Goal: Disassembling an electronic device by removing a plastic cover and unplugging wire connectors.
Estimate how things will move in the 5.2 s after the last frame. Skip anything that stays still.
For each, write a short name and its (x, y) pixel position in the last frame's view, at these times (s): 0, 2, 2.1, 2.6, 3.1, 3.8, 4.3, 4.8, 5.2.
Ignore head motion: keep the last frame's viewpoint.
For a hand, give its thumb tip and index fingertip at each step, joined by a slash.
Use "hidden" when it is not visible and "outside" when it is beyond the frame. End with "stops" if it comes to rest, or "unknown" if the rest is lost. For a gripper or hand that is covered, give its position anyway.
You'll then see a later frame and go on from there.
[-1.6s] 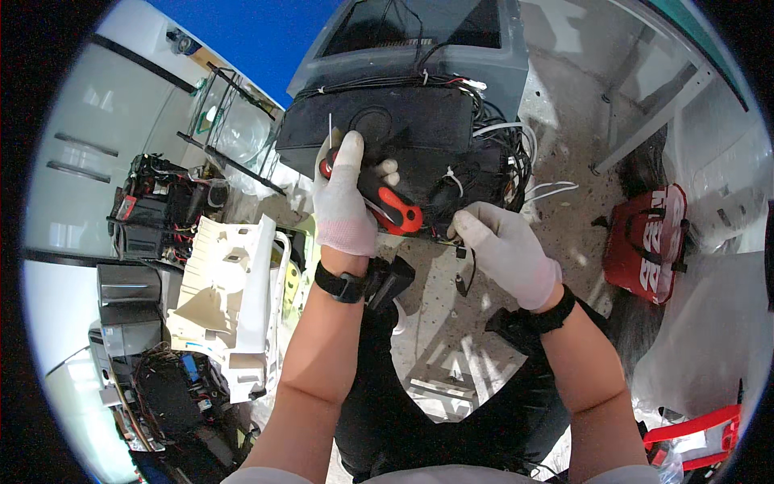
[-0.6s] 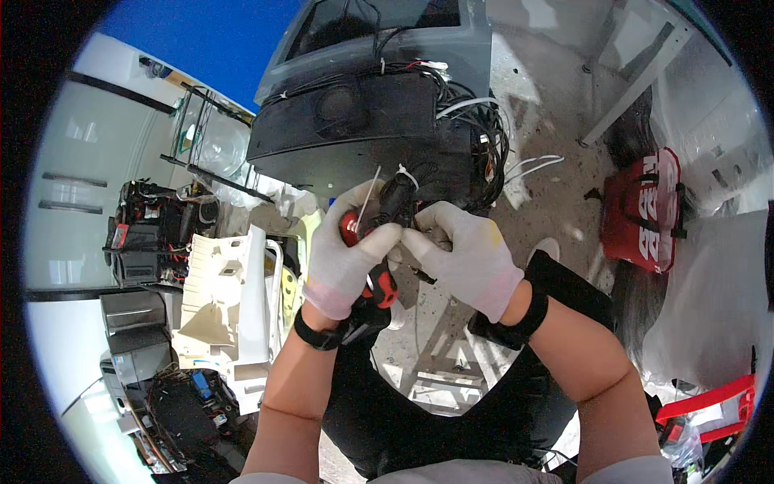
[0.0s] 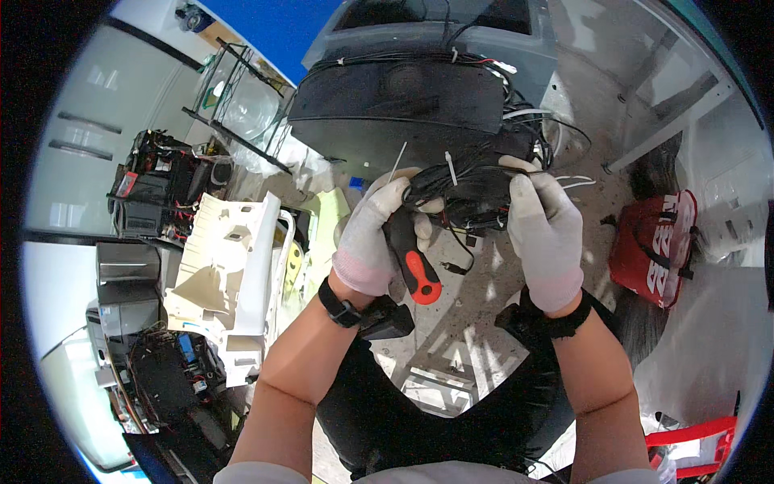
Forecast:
red and black T-handle hex key: (408, 248) (390, 244) (389, 245) (391, 239) (395, 241) (399, 241) (401, 248) (404, 255) (405, 253)
bundle of black cables: (460, 181) (433, 181) (434, 177) (441, 173) (447, 175) (451, 188) (451, 189) (449, 181) (447, 180)
left hand: (396, 185)/(421, 175) (367, 175)/(402, 187) (365, 177)/(405, 183) (389, 187)/(401, 168) (407, 200)/(405, 170) (405, 193)/(408, 183) (392, 183)/(410, 193) (388, 185)/(416, 197) (391, 181)/(420, 210)
right hand: (515, 182)/(502, 175) (514, 164)/(495, 181) (511, 167)/(493, 187) (517, 165)/(497, 187) (524, 161)/(500, 177) (525, 162)/(504, 174) (525, 162)/(506, 171) (505, 166)/(486, 174) (478, 186)/(472, 185)

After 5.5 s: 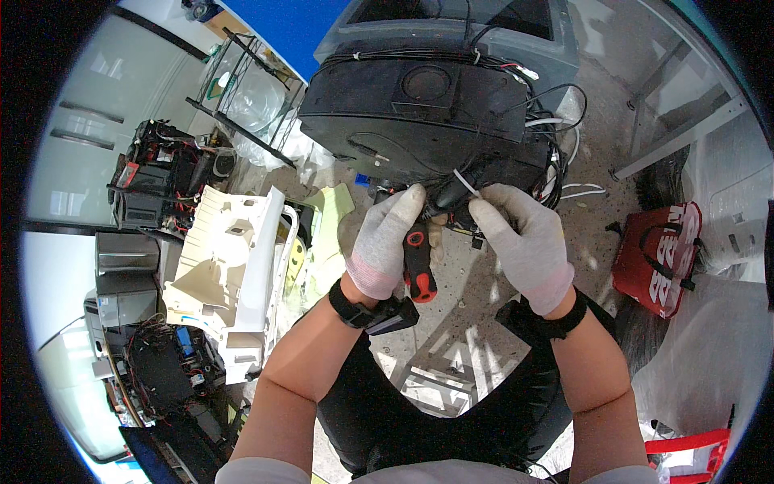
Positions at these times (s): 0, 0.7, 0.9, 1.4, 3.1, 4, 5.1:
red and black T-handle hex key: (417, 259) (420, 260) (423, 264) (424, 264) hidden (388, 275) (385, 262)
bundle of black cables: (461, 185) (463, 185) (467, 187) (461, 191) (390, 216) (414, 203) (406, 194)
left hand: (411, 186)/(435, 215) (414, 192)/(446, 212) (418, 196)/(448, 220) (427, 202)/(446, 221) (380, 235)/(397, 219) (397, 216)/(426, 214) (391, 210)/(416, 202)
right hand: (477, 208)/(478, 201) (484, 206)/(485, 196) (488, 204)/(488, 194) (562, 181)/(520, 204) (369, 200)/(376, 196) outside/(667, 481) outside

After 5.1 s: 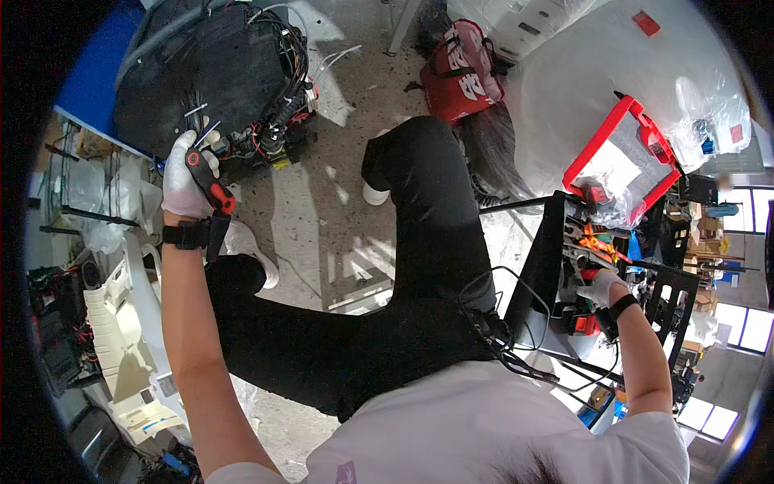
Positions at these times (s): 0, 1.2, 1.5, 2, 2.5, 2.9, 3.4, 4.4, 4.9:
red and black T-handle hex key: (208, 179) (223, 176) (215, 168) (201, 164) (195, 159) (191, 162) (195, 167) (187, 163) (188, 162)
bundle of black cables: (196, 116) (206, 99) (197, 92) (185, 96) (184, 99) (186, 109) (196, 110) (178, 110) (180, 108)
green-handled metal snips: (585, 261) outside outside (233, 126) (250, 119) (249, 121) (264, 123) stops
left hand: (190, 132)/(207, 120) (202, 121)/(218, 106) (189, 129)/(214, 109) (176, 126)/(202, 105) (171, 122)/(196, 110) (172, 130)/(188, 119) (180, 130)/(197, 121) (166, 129)/(186, 127) (168, 130)/(186, 139)
right hand: (581, 294)/(594, 292) (554, 37)/(506, 45) (277, 11)/(251, 36) (240, 145)/(245, 150) (256, 133)/(269, 148) (250, 128)/(268, 144) (261, 139)/(286, 143) (272, 140)/(287, 135) (274, 133)/(296, 138)

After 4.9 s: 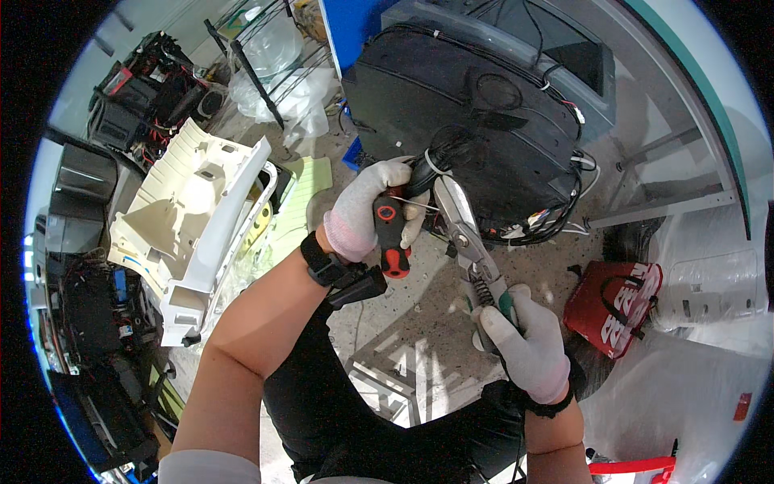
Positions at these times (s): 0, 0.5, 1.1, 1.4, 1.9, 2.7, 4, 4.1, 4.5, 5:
red and black T-handle hex key: (389, 234) (388, 232) (390, 233) (390, 232) (387, 227) (389, 237) (397, 304) (402, 305) (405, 297) (410, 279)
bundle of black cables: (433, 163) (434, 163) (438, 167) (437, 168) (437, 170) (439, 172) (454, 246) (459, 243) (475, 241) (466, 216)
green-handled metal snips: (472, 250) (474, 251) (472, 252) (473, 252) (478, 257) (545, 270) (613, 294) (613, 281) (633, 367) outside
left hand: (400, 169)/(409, 205) (400, 172)/(414, 194) (404, 172)/(420, 192) (405, 172)/(423, 191) (405, 169)/(428, 173) (408, 175)/(426, 198) (451, 272)/(451, 247) (454, 276)/(451, 243) (458, 269)/(459, 237) (459, 237)/(475, 221)
right hand: (483, 313)/(489, 322) (489, 309)/(491, 314) (483, 324)/(485, 291) (487, 323)/(485, 295) (492, 310)/(490, 298) (475, 295)/(497, 261) (599, 289)/(594, 286) (589, 295)/(594, 278) (623, 406)/(660, 364) outside

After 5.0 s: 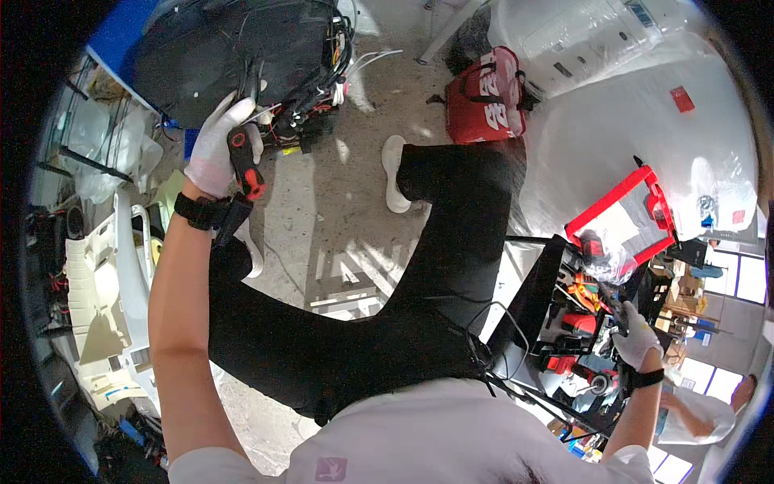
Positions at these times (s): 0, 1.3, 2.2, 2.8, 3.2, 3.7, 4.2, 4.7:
red and black T-handle hex key: (244, 162) hidden hidden (241, 182) (165, 176) (121, 214) (163, 178) (266, 194)
bundle of black cables: (249, 87) (305, 137) (345, 131) (327, 124) (336, 89) (309, 110) (304, 114) (292, 113)
left hand: (249, 100)/(264, 88) (312, 178)/(305, 188) (309, 167)/(303, 152) (268, 127)/(270, 161) (135, 134)/(159, 146) (82, 220)/(92, 211) (130, 139)/(152, 144) (281, 139)/(290, 138)
right hand: (618, 332)/(629, 299) (294, 55)/(281, 64) (338, 76)/(323, 94) (356, 60)/(346, 76) (422, 33)/(421, 37) (429, 43)/(432, 46) (365, 46)/(349, 67) (299, 42)/(278, 35)

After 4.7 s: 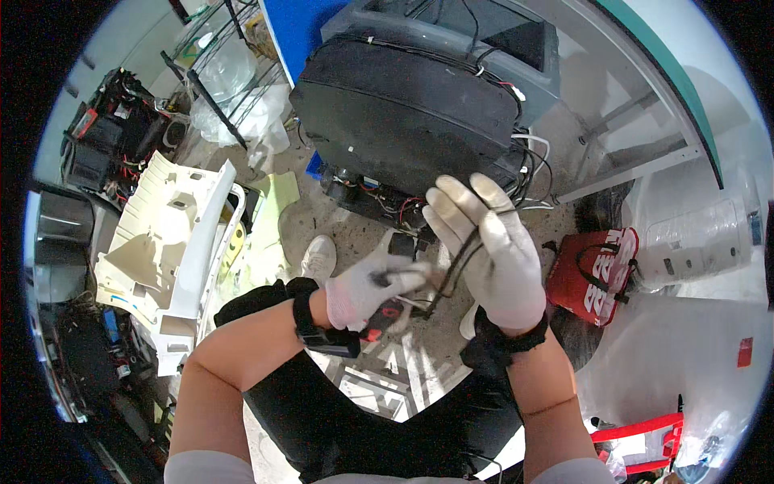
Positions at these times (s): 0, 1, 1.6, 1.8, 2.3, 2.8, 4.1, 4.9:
red and black T-handle hex key: (382, 319) (356, 290) (349, 299) (347, 298) (353, 286) (375, 336) (395, 271) (411, 311)
bundle of black cables: (447, 272) (452, 239) (461, 255) (460, 259) (403, 257) (445, 292) (455, 244) (435, 245)
red and black electronic module: hidden hidden hidden hidden hidden hidden (522, 281) (455, 313)
left hand: (423, 284)/(428, 274) (393, 234)/(401, 269) (396, 257)/(396, 283) (394, 260)/(396, 284) (380, 222)/(407, 256) (428, 311)/(417, 324) (442, 221)/(444, 228) (454, 272)/(452, 277)
right hand: (497, 216)/(475, 176) (556, 211)/(538, 189) (606, 210)/(601, 191) (606, 205)/(611, 187) (522, 212)/(545, 182) (497, 231)/(481, 202) (517, 285)/(508, 245) (473, 270)/(470, 265)

